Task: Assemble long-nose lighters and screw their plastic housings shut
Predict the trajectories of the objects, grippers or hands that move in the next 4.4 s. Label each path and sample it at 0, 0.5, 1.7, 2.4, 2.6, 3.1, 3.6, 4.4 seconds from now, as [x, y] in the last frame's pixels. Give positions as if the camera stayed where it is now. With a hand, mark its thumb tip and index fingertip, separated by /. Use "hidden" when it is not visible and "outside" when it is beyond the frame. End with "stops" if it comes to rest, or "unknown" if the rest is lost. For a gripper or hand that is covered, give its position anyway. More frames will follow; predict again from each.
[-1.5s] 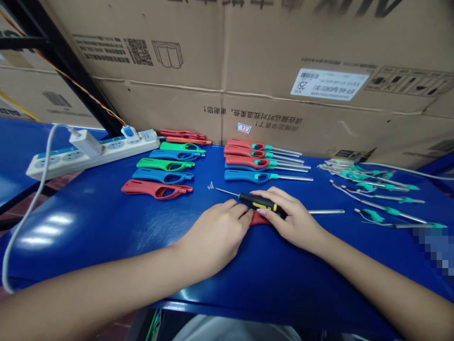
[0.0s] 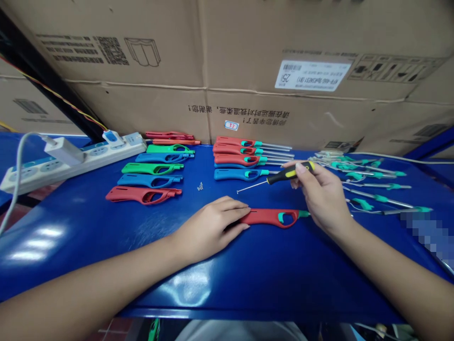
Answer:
black and yellow screwdriver: [278, 177] [291, 180] [289, 190] [283, 190] [283, 192] [278, 192] [278, 192] [271, 191]
small silver screw: [238, 192] [244, 203] [248, 219] [255, 227] [255, 228] [252, 221] stops
left hand: [248, 225]/[256, 214] [248, 209]/[242, 198] [248, 224]/[251, 227] [255, 232]/[255, 234] [255, 233]/[256, 234] [250, 233]/[256, 211] [249, 231]/[256, 218] [250, 232]/[252, 223]
right hand: [295, 165]/[284, 168] [317, 157]/[299, 168] [299, 176]/[291, 178] [276, 198]/[292, 146] [268, 206]/[289, 155] [265, 204]/[287, 158] [263, 207]/[284, 163] [264, 210]/[270, 157]

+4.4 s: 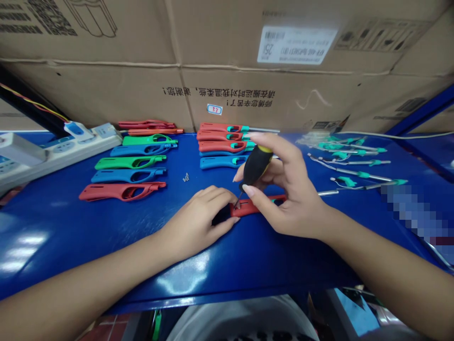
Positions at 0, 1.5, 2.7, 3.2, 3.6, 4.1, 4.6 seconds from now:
black and yellow screwdriver: [252, 175] [254, 178] [266, 179] [256, 178] [257, 179] [260, 180] [268, 186]
left hand: [237, 219]/[240, 210] [238, 219]/[242, 210] [241, 221]/[248, 207] stops
right hand: [247, 196]/[247, 137] [266, 170]/[249, 138] [262, 176]/[254, 152] [270, 171]/[249, 137] [274, 167]/[249, 142] [264, 174]/[253, 149] [260, 184]/[252, 164]

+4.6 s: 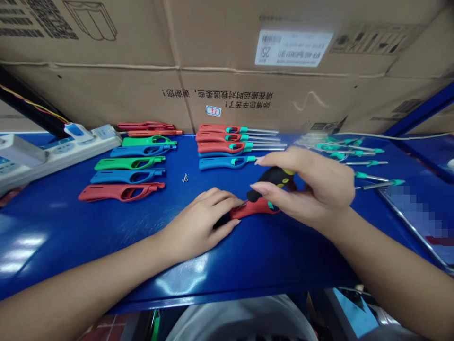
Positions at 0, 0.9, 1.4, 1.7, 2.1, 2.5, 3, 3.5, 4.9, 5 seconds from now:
black and yellow screwdriver: [264, 186] [253, 183] [248, 183] [247, 186] [249, 185] [248, 182] [249, 186] [257, 186] [251, 183] [254, 184]
right hand: [256, 184]/[248, 164] [267, 171]/[241, 153] [261, 177]/[232, 151] [260, 184]/[226, 159] [260, 179]/[229, 160] [260, 177]/[230, 157] [257, 183]/[230, 166] [251, 189]/[238, 171] [266, 176]/[235, 158] [255, 183]/[239, 170]

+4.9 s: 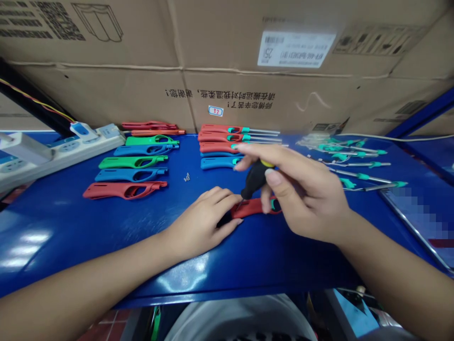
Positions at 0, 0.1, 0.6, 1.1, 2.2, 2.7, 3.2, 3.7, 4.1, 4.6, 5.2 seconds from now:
black and yellow screwdriver: hidden hidden hidden hidden hidden [369, 130] [327, 147] [324, 147] [322, 147] stops
red long-nose lighter: [267, 206] [266, 206] [260, 208] [266, 206] [265, 209] [267, 206] [263, 204] [239, 171] [232, 158] stops
left hand: [241, 221]/[246, 206] [241, 220]/[246, 205] [242, 220]/[246, 206] [241, 220]/[246, 205] [243, 220]/[248, 209] [243, 217]/[249, 199] [236, 209]/[242, 198] [214, 176]/[221, 164] [209, 165]/[210, 152] [206, 165]/[203, 149] [204, 163]/[203, 153]
right hand: [268, 176]/[238, 157] [257, 182]/[241, 169] [250, 188]/[240, 169] [264, 174]/[237, 154] [256, 182]/[233, 161] [335, 124]/[332, 127] [309, 154]/[300, 152] [299, 158]/[291, 159] [291, 156]/[288, 158] [286, 154]/[286, 155] [287, 154]/[284, 155]

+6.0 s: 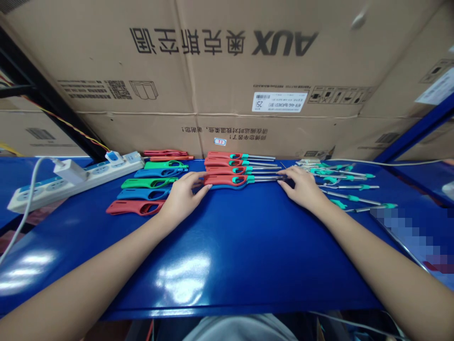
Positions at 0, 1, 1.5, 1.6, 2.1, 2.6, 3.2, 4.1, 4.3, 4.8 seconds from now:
red lighter housing upper half: [165, 152] [165, 152] [165, 152] [165, 152] [165, 152] [165, 152] [167, 153] [188, 144] [238, 203] [257, 210]
red lighter housing lower half: [165, 154] [165, 154] [165, 154] [165, 154] [165, 154] [165, 154] [167, 155] [187, 146] [237, 206] [257, 214]
left hand: [210, 185]/[210, 176] [215, 189]/[212, 171] [216, 193]/[211, 170] [215, 193]/[211, 170] [215, 191]/[211, 169] [166, 176]/[161, 173] [166, 157]/[168, 152] [201, 160]/[193, 158] [239, 212]/[235, 214] [255, 230]/[261, 223]
right hand: [279, 180]/[275, 175] [278, 183]/[279, 165] [279, 182]/[278, 166] [279, 182]/[279, 166] [280, 181]/[280, 164] [279, 182]/[269, 177] [271, 195]/[259, 188] [270, 199]/[260, 199] [270, 199]/[258, 194] [266, 230]/[253, 212]

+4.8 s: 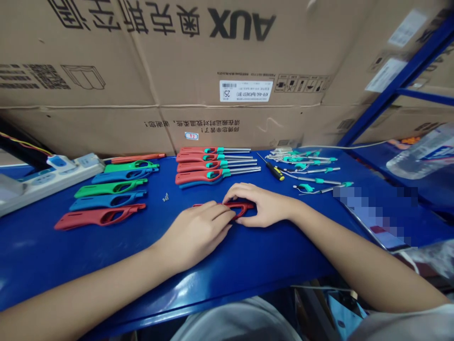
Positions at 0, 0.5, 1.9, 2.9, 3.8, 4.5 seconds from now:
red lighter housing upper half: [228, 205] [217, 208] [225, 223] [220, 217] [216, 215] [215, 215]
red lighter housing lower half: [228, 208] [217, 212] [215, 202] stops
left hand: [228, 224]/[234, 217] [204, 219]/[210, 200] [205, 212]/[206, 199] [207, 226]/[208, 216] stops
right hand: [239, 222]/[225, 207] [235, 218]/[235, 209] [241, 211]/[254, 212] [259, 186]/[259, 190] [313, 186]/[302, 187] [331, 190]/[322, 188]

